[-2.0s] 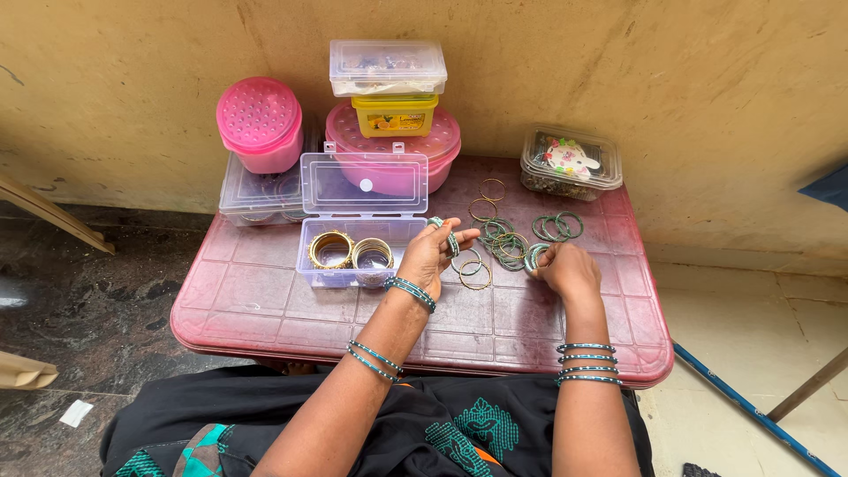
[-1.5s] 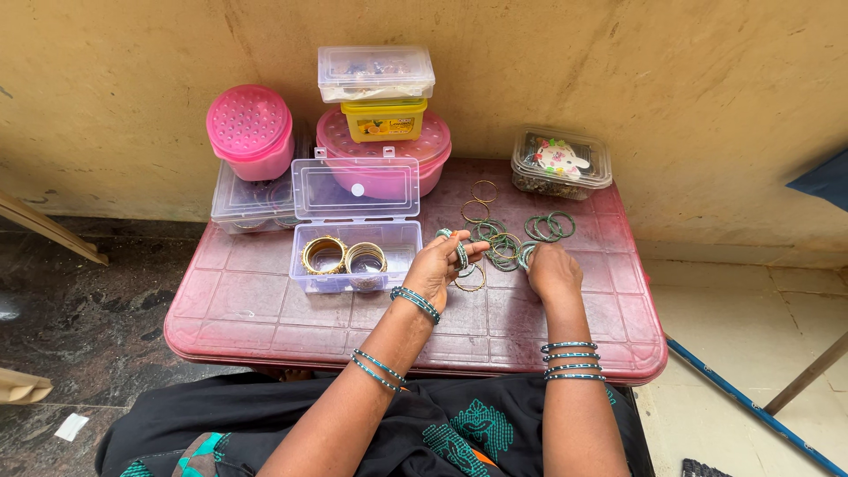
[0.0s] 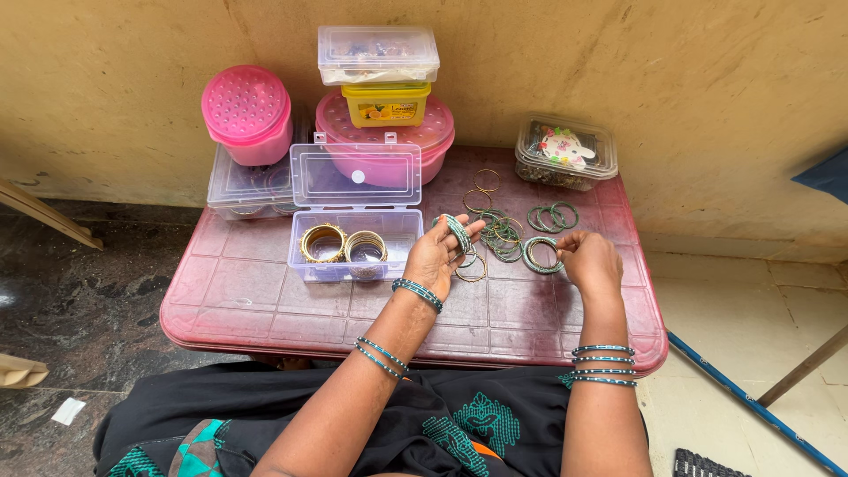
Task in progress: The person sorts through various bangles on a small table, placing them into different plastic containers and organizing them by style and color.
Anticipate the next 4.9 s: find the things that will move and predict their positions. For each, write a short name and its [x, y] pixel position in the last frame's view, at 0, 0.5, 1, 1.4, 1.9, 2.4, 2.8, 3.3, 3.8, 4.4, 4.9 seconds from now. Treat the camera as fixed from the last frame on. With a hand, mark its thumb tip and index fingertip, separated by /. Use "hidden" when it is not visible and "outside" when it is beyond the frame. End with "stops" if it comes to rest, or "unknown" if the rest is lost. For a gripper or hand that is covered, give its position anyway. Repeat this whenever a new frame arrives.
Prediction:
light teal bangle: [541, 254] [535, 252] [540, 249] [502, 215] [474, 234] hidden hidden hidden hidden hidden hidden
light teal bangle: hidden hidden hidden hidden hidden [546, 253] [539, 251] [541, 254] [524, 251] hidden hidden
right hand: [558, 249]/[560, 245] [536, 262]/[540, 256] [546, 252]/[546, 248] [516, 221]/[520, 220] [487, 230]/[492, 222] [567, 252]/[568, 248] [537, 272]/[543, 263] [540, 274]/[546, 267] [527, 244]/[532, 245] [512, 236]/[515, 229] [520, 261]/[532, 254]

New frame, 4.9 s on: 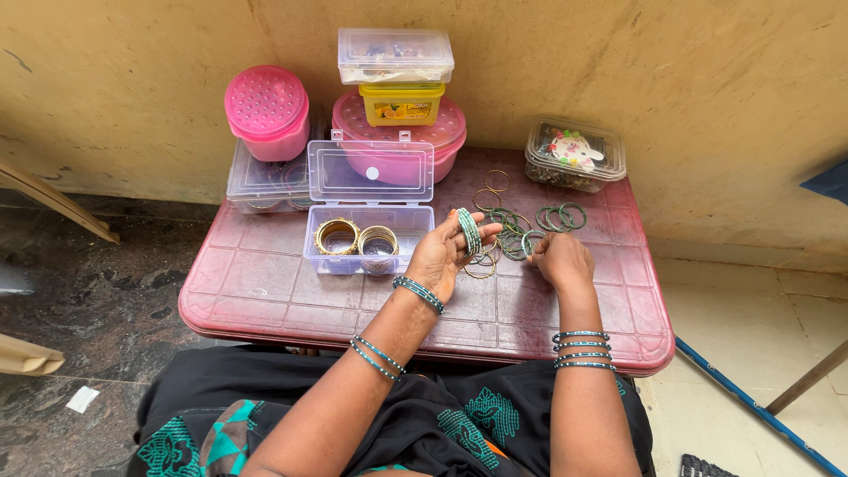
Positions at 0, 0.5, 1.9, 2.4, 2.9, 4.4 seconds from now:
stack of light teal bangles: [469, 233] [446, 234] [423, 241] [432, 248] stops
light teal bangle: [533, 242] [515, 214] hidden hidden hidden hidden
left hand: [455, 211]/[481, 215] [427, 212]/[465, 219] [420, 244]/[440, 230] [430, 254]/[452, 247] [435, 261]/[455, 250] [433, 266]/[453, 255]
right hand: [528, 261]/[540, 255] [517, 226]/[522, 223] [438, 256]/[449, 210] [423, 271]/[433, 217] [421, 275]/[433, 222] [415, 276]/[428, 227]

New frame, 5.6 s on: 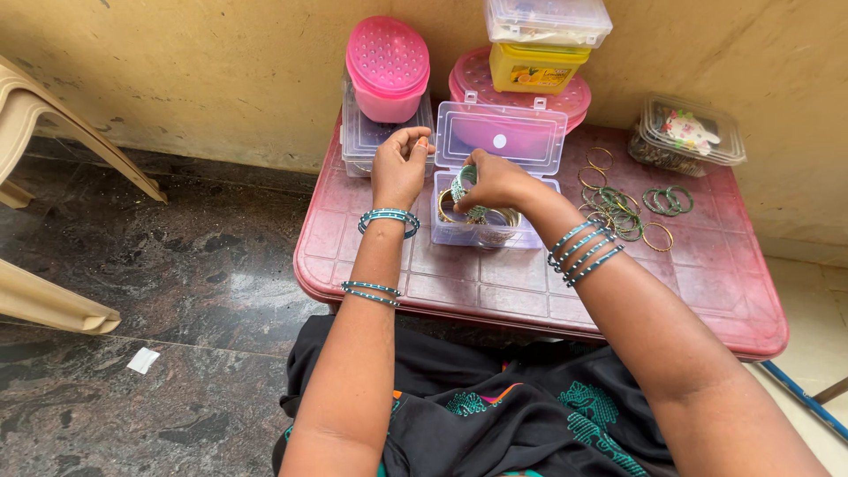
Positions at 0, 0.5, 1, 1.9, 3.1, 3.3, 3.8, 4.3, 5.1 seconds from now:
left hand: [424, 141]/[429, 134] [433, 155]/[430, 148] [437, 178]/[439, 168] [446, 188]/[445, 179] [447, 185]/[446, 175] [446, 183]/[444, 175] [446, 184]/[444, 175] [445, 183]/[444, 179] [443, 177]/[443, 173]
right hand: [459, 212]/[467, 164] [446, 213]/[471, 168] [445, 216]/[474, 174] [480, 194]/[488, 163] [509, 213]/[485, 212] [531, 191]/[518, 184] [526, 211]/[516, 206] [519, 200]/[508, 190] [507, 204]/[487, 194]

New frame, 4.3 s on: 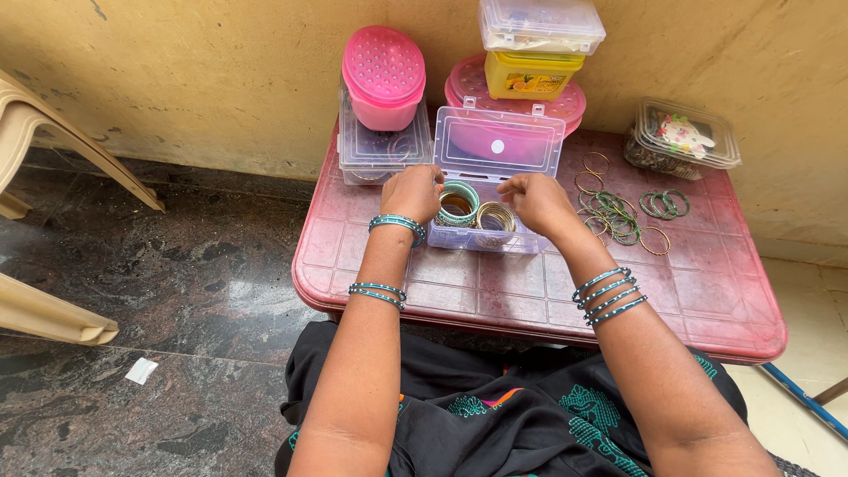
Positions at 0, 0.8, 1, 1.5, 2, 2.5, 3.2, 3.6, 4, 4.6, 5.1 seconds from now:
thin gold bangle: [656, 240] [656, 240] [656, 240] [656, 240] [656, 240] [656, 240] [656, 240] [656, 240] [656, 240] [656, 240] [671, 247]
thin gold bangle: hidden hidden hidden hidden [586, 246] [586, 246] [586, 246] [586, 246] [587, 249] [619, 266] [679, 275]
left hand: [441, 188]/[440, 184] [439, 182]/[440, 178] [441, 174]/[445, 168] [539, 231]/[561, 216] [576, 312]/[588, 286] [574, 309]/[588, 282] [579, 303]/[589, 274] [580, 302]/[588, 275] [575, 295]/[580, 271] [574, 295]/[581, 270] [593, 288]/[600, 261]
right hand: [515, 204]/[504, 194] [504, 208]/[484, 199] [520, 205]/[505, 194] [651, 209]/[648, 198] [614, 220]/[619, 213] [647, 209]/[653, 208] [641, 228]/[647, 222] [584, 250]/[591, 231] [586, 253]/[593, 236] [624, 258]/[630, 253] [661, 244]/[670, 231]

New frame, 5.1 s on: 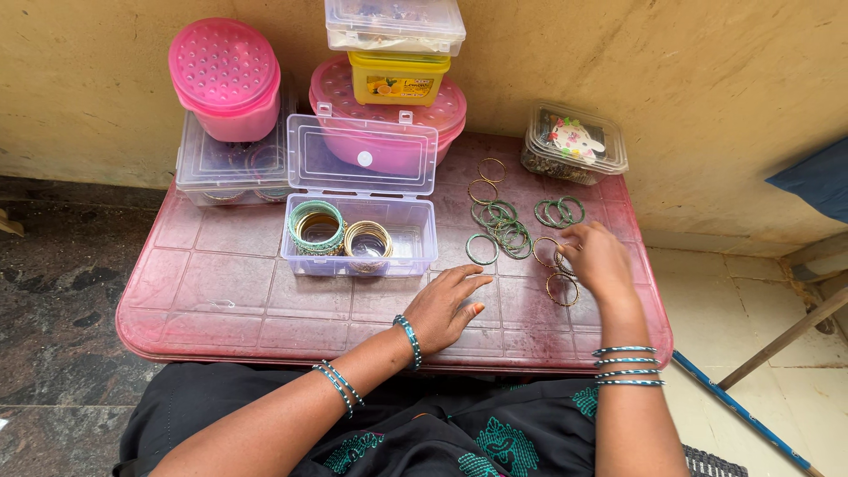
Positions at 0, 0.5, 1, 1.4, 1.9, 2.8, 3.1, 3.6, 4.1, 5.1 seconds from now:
stack of green bangles: hidden [507, 226] [497, 207] [426, 228] [423, 230] [429, 224] [423, 228] [426, 231] [425, 232] [442, 241]
thin gold bangle: [567, 258] [593, 247] stops
green bangle: hidden hidden hidden hidden hidden hidden hidden [487, 216] [471, 212] [446, 240]
left hand: [481, 310]/[489, 279] [482, 294]/[492, 261] [461, 268]/[466, 234] [426, 228]/[420, 187] [423, 226]/[421, 187] [410, 222]/[414, 187] [404, 216]/[411, 187] [409, 218]/[415, 190] [407, 217]/[413, 190] [438, 243]/[432, 197]
right hand: [560, 253]/[568, 240] [510, 239]/[508, 226] [500, 227]/[506, 218] [442, 249]/[450, 234] [497, 241]/[498, 234] [442, 241]/[449, 237] [453, 237]/[467, 223] [490, 231]/[490, 219] [480, 220]/[482, 218] [434, 268]/[451, 202]

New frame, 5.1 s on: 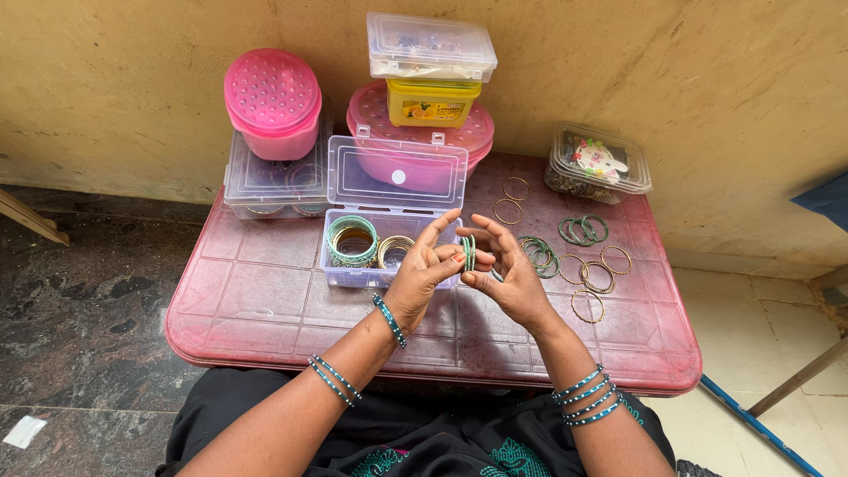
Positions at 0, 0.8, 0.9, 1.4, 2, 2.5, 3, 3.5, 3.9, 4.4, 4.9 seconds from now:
stack of green bangles: [468, 253] [459, 254] [459, 253] [458, 254] [455, 247] [467, 254] [476, 262] [477, 268] [502, 248] [452, 235] [442, 245]
green bangle: [503, 267] [503, 267] [502, 266] [502, 256] [460, 249] hidden hidden hidden hidden hidden hidden
left hand: [464, 254]/[458, 211] [454, 245]/[443, 209] [455, 244]/[443, 209] [454, 245]/[444, 210] [451, 244]/[438, 207] [472, 266]/[456, 212] [481, 278]/[470, 219] [479, 276]/[465, 219] [435, 235]/[423, 193] [393, 210]/[389, 180] [386, 205]/[381, 175]
right hand: [461, 278]/[476, 216] [515, 284]/[515, 276] [504, 289]/[508, 281] [503, 270]/[509, 269] [469, 265]/[475, 258] [469, 280]/[486, 228] [462, 290]/[472, 242] [461, 290]/[473, 247] [484, 271]/[500, 230] [445, 256]/[450, 210] [449, 269]/[433, 235]

